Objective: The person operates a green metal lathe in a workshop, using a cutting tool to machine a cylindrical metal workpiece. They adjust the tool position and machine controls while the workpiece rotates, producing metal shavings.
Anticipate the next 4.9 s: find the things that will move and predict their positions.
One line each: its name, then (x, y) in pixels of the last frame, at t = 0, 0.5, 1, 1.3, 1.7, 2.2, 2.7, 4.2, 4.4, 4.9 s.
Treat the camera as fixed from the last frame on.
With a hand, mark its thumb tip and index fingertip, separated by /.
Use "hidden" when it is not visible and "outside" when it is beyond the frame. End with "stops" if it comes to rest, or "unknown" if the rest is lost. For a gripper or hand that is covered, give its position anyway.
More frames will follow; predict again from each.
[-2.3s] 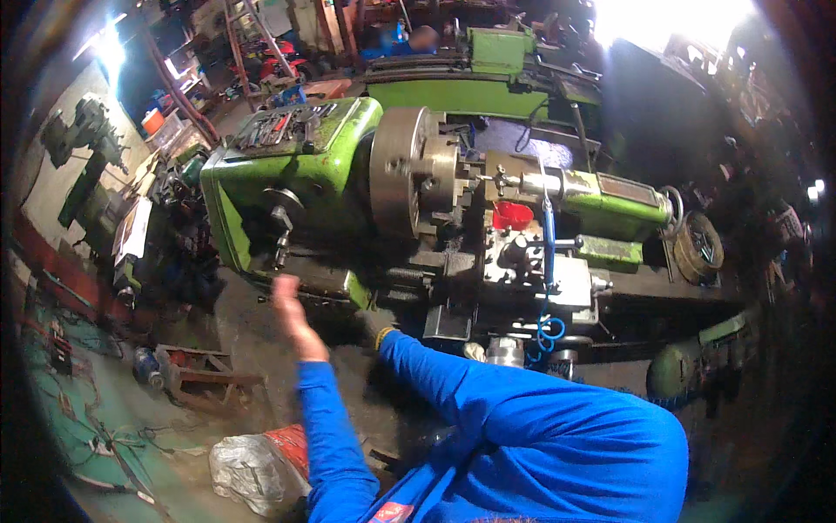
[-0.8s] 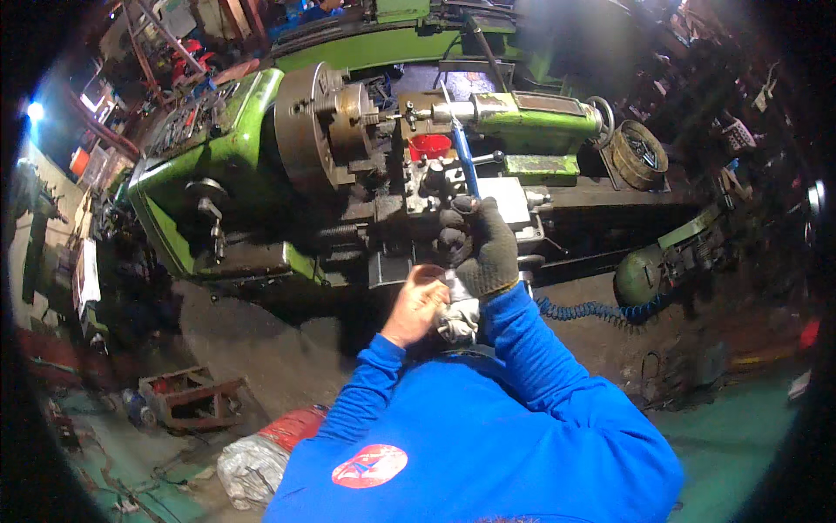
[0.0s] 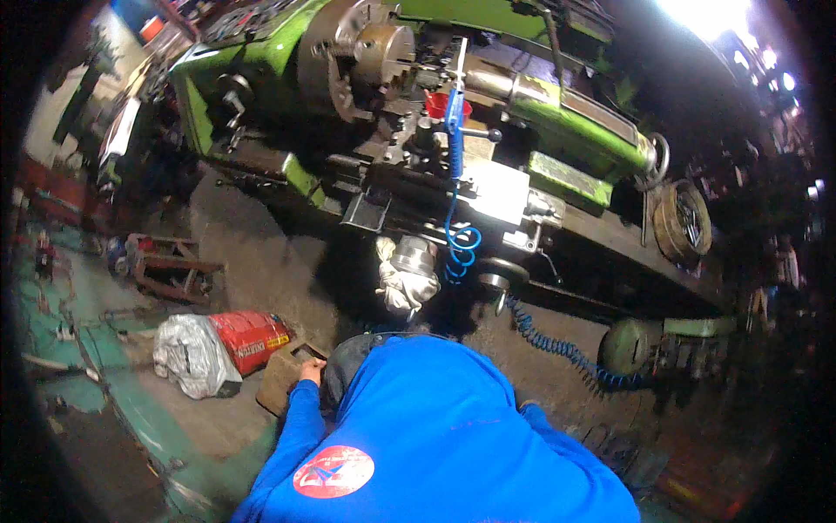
left hand: (321, 362)/(323, 364) (315, 337)/(309, 341) (304, 314)/(302, 318) (295, 300)/(294, 304) (300, 313)/(297, 321) stops
right hand: (516, 388)/(524, 390) (553, 237)/(566, 233) (497, 117)/(504, 123) (495, 127)/(508, 133) (498, 141)/(500, 149) (501, 127)/(508, 134) stops

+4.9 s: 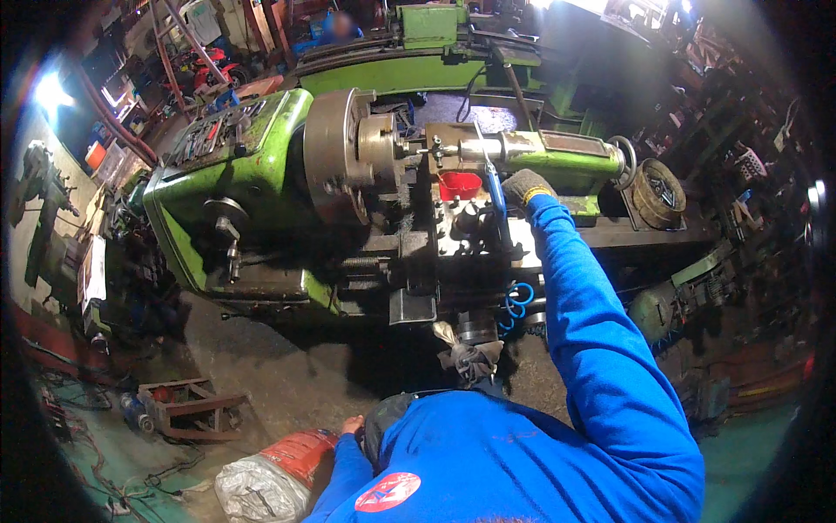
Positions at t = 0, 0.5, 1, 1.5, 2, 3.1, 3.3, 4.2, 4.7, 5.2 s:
left hand: (364, 411)/(363, 422) (360, 408)/(360, 419) (357, 414)/(357, 419) (349, 428)/(344, 427) (370, 424)/(365, 427) (356, 429)/(356, 431) (358, 429)/(358, 435) (369, 463)/(364, 467) (363, 414)/(360, 416) (370, 394)/(367, 400)
right hand: (507, 187)/(513, 188) (508, 185)/(514, 187) (515, 193)/(513, 199) (510, 213)/(505, 204) (513, 199)/(506, 201) (517, 188)/(512, 187) (515, 192)/(507, 189) (518, 212)/(509, 195) (542, 206)/(545, 191) (559, 373)/(561, 371)

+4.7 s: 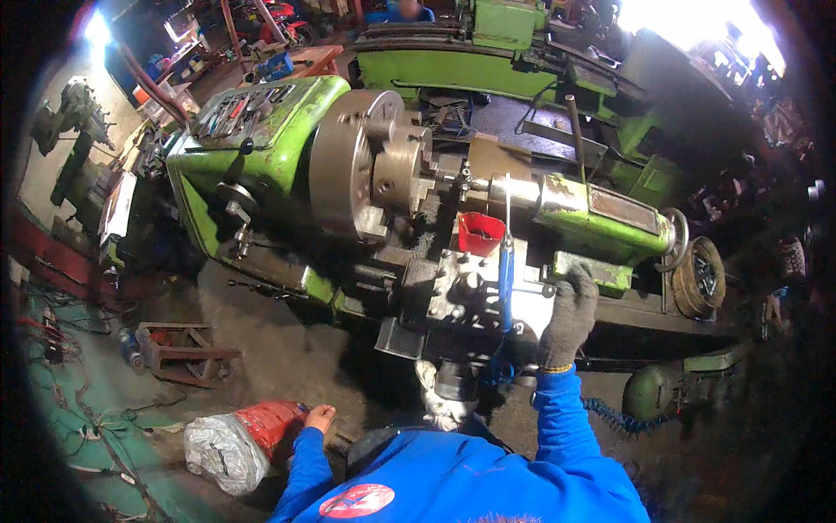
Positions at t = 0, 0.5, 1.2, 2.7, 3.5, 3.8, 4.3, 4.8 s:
left hand: (333, 410)/(331, 410) (346, 394)/(343, 397) (360, 399)/(355, 402) (340, 312)/(333, 309) (343, 322)/(334, 312) (360, 360)/(348, 342) (370, 399)/(365, 399) (344, 433)/(342, 431)
right hand: (562, 290)/(572, 272) (529, 436)/(533, 434) (508, 464)/(508, 467) (522, 481)/(526, 481) (526, 482)/(531, 479) (531, 479)/(536, 476) (568, 405)/(571, 403) (556, 248)/(557, 239)

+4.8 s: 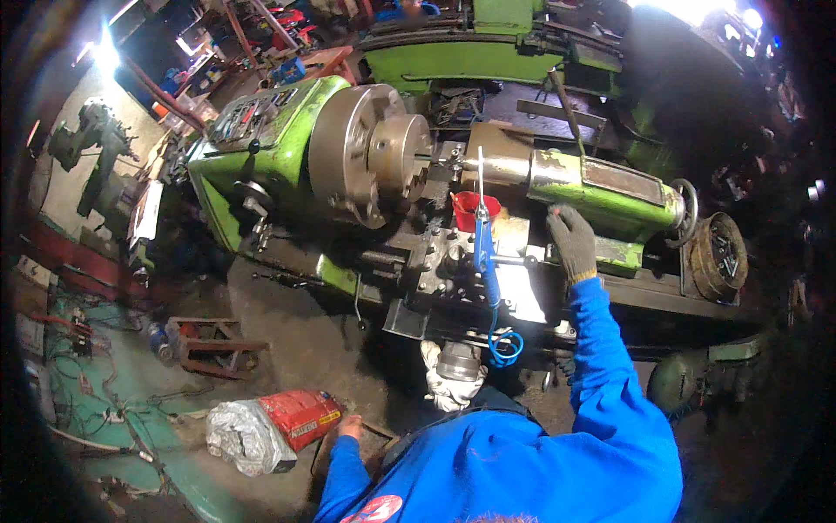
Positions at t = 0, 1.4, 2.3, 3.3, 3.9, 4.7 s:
small red-handled brush: (473, 213) hidden hidden (484, 192) (495, 196) (517, 199)
left hand: (363, 416)/(361, 414) (402, 466)/(397, 464) (390, 452)/(387, 449) (432, 492)/(432, 491) (439, 483)/(441, 483) (429, 478)/(430, 479)
right hand: (552, 220)/(554, 212) (484, 162)/(495, 151) (594, 269)/(600, 269) (497, 193)/(489, 190) (508, 195)/(505, 186) (543, 207)/(543, 195)

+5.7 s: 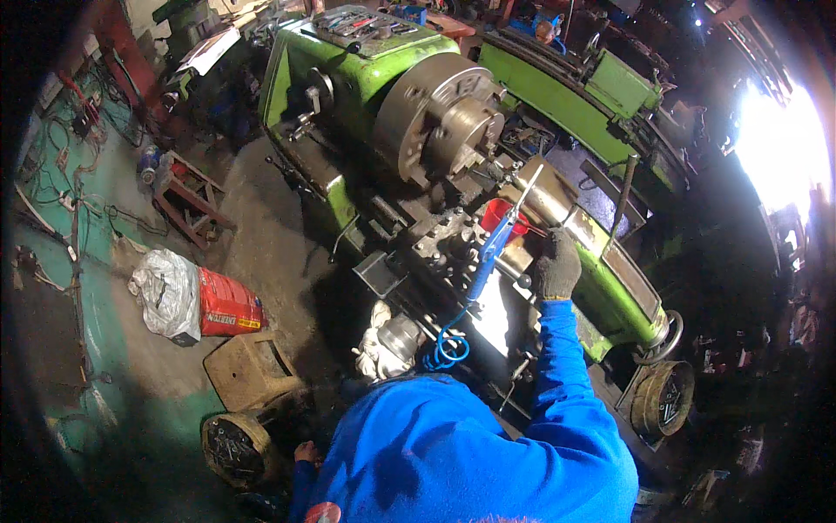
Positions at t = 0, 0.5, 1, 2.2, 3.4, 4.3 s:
small red-handled brush: (533, 229) (534, 229) (549, 190) (508, 150) (506, 154) (500, 152)
left hand: (313, 435)/(312, 435) (311, 434)/(310, 433) (314, 438)/(315, 441) (314, 450)/(319, 453) (317, 450)/(324, 452) (324, 452)/(329, 455)
right hand: (546, 250)/(551, 228) (550, 246)/(554, 230) (570, 195)/(570, 196) (510, 150)/(512, 144) stops

